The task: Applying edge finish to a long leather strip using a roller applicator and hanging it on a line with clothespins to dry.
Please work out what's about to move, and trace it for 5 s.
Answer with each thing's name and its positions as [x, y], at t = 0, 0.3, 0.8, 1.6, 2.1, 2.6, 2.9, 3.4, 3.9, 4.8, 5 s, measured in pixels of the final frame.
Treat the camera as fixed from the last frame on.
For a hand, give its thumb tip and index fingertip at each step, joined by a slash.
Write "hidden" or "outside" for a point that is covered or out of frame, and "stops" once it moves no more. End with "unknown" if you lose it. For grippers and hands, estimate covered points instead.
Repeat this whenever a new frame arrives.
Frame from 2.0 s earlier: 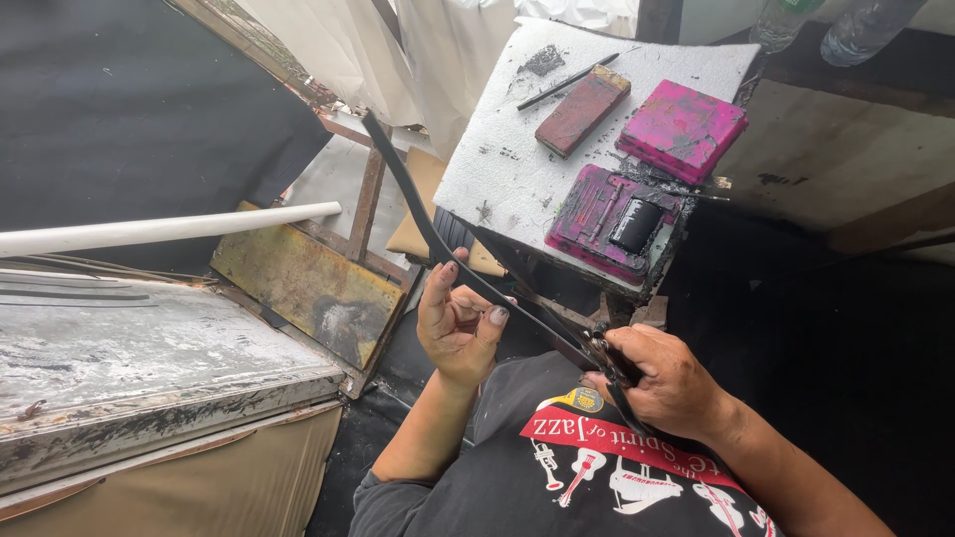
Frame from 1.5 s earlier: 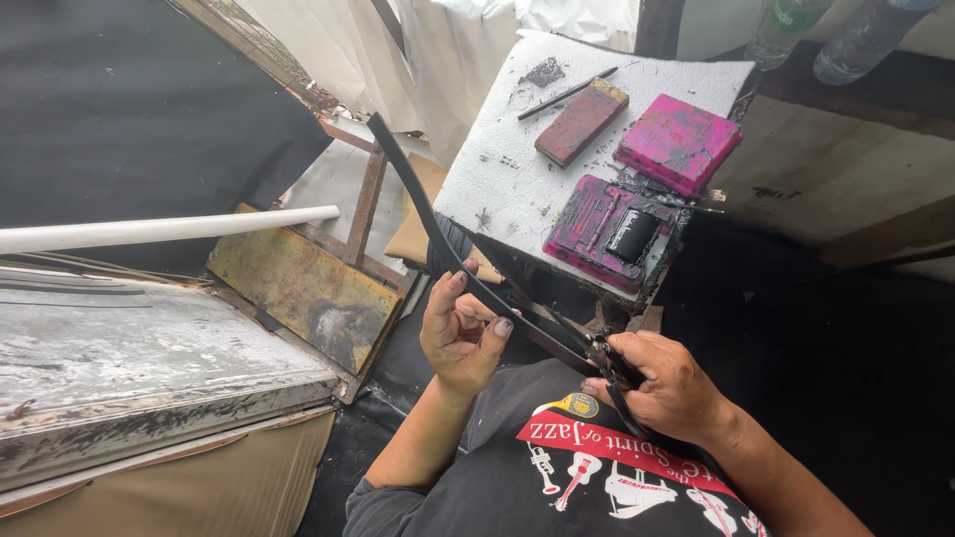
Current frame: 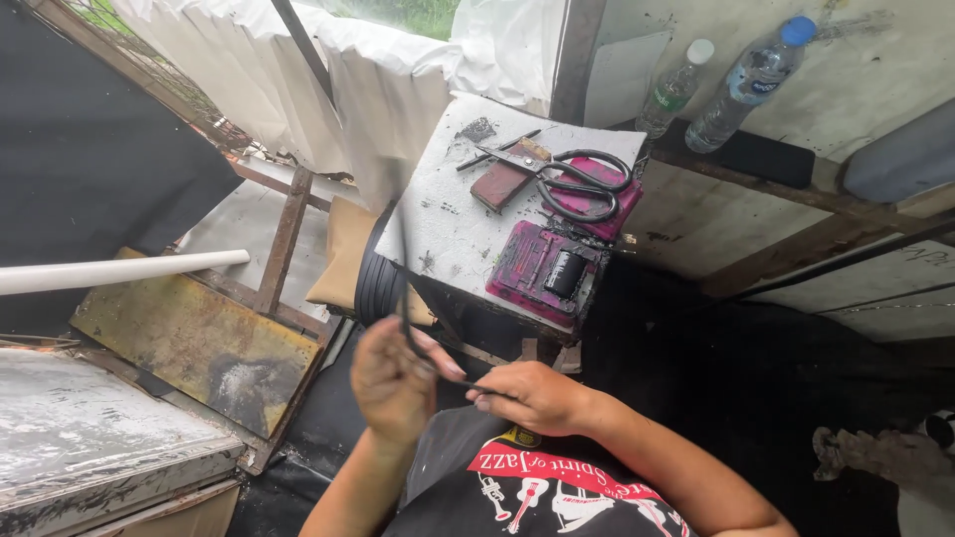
long black leather strip: [455, 380] [449, 369] [517, 396] [550, 380] [494, 279] [465, 224] [458, 221] [459, 226] [479, 235] [549, 261] [559, 263]
left hand: [427, 367]/[394, 324] [259, 309]/[220, 286] [467, 385]/[471, 349] [479, 375]/[487, 366] [386, 268]/[393, 259] [364, 196]/[369, 189] [363, 181]/[358, 186] [364, 182]/[361, 192] [392, 194]/[385, 210] [518, 255]/[530, 244] [522, 249]/[541, 253]
right hand: [481, 404]/[469, 399] [577, 416]/[568, 406] [573, 413]/[567, 394] [629, 402]/[620, 393] [612, 305]/[604, 297] [579, 268]/[561, 264] [568, 259]/[553, 271] [568, 261]/[552, 270] [594, 268]/[579, 275] stops

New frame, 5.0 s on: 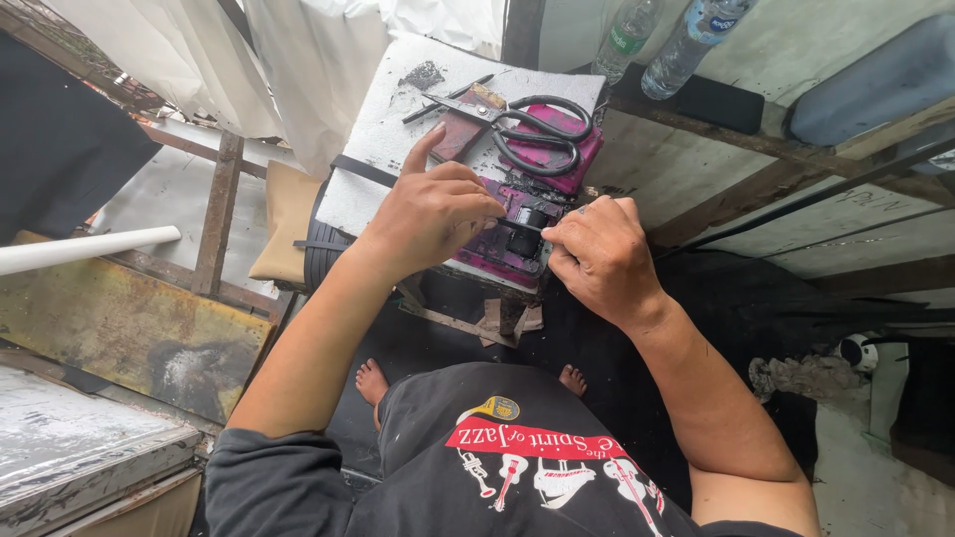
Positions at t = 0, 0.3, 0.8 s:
long black leather strip: [519, 225] [529, 230] [544, 232]
right hand: [562, 232]/[546, 240] [570, 236]/[553, 242] [590, 240]/[578, 248]

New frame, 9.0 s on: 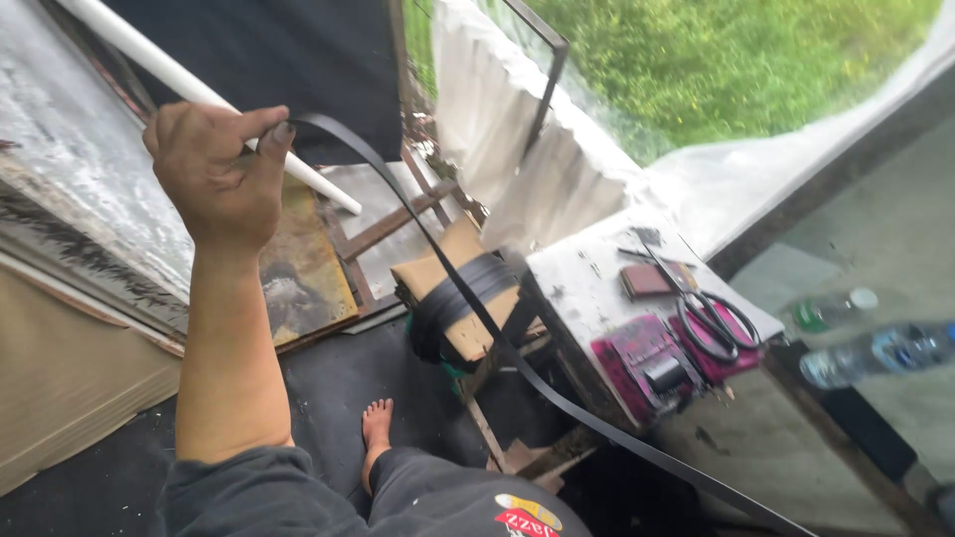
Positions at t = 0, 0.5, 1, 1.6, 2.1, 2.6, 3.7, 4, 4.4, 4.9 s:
long black leather strip: [515, 361] [437, 365] [224, 129] [183, 167] [158, 123] outside outside outside outside outside
left hand: [289, 122]/[281, 113] [128, 213]/[132, 210] outside outside outside outside outside outside outside outside

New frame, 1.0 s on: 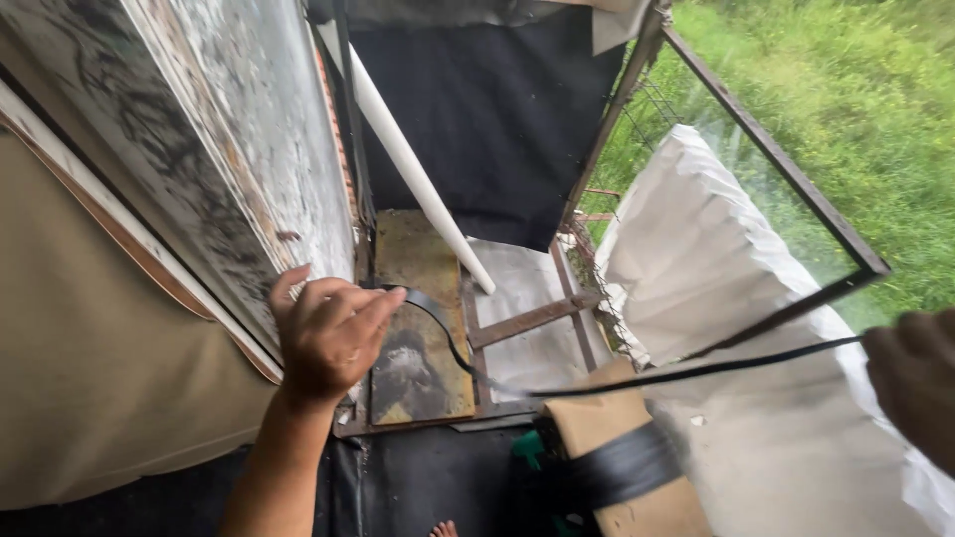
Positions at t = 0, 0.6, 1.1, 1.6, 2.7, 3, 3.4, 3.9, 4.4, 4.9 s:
long black leather strip: [597, 388] [497, 386] [466, 323] [520, 163] [448, 29] outside outside outside outside outside
left hand: [388, 296]/[400, 296] [357, 145]/[365, 149] outside outside outside outside outside outside outside outside
right hand: [875, 348]/[888, 366] [670, 310]/[666, 310] [581, 275]/[574, 279] [540, 144]/[539, 147] outside outside outside outside outside outside

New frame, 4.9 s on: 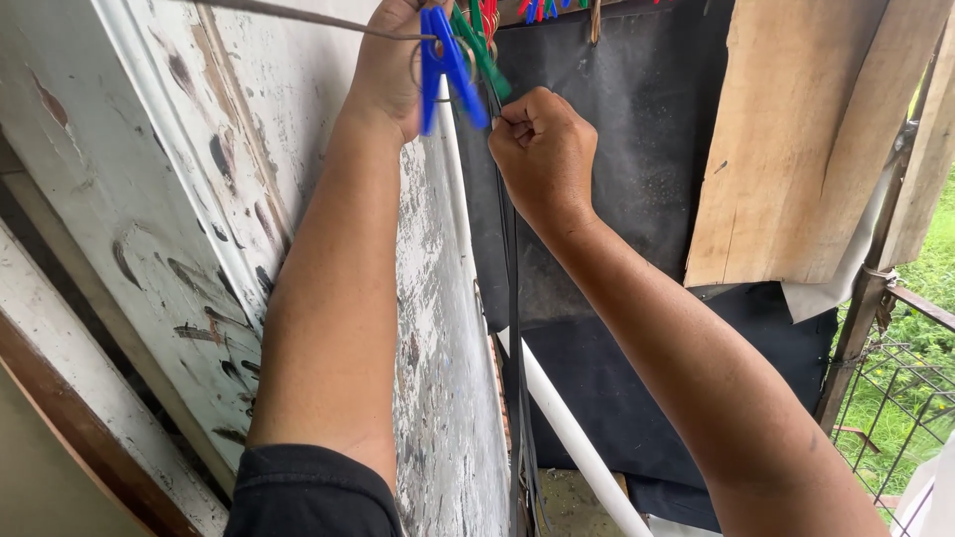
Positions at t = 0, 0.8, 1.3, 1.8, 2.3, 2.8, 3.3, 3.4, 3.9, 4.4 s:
long black leather strip: [515, 321] [529, 327] [517, 322] [513, 303] [513, 289] [511, 291] [499, 291] [499, 291] [499, 291] hidden
green plastic clothespin: hidden hidden [472, 38] [467, 19] [462, 32] stops
left hand: outside outside outside/[450, 0] outside [449, 14]/outside [459, 15]/outside [438, 134]/[421, 115] [449, 197]/[413, 160] [381, 304]/[342, 254] [376, 294]/[339, 267]
right hand: [503, 127]/[506, 136] [498, 125]/[498, 131] [491, 130]/[498, 131] [491, 206]/[506, 200] [629, 426]/[637, 425] unknown

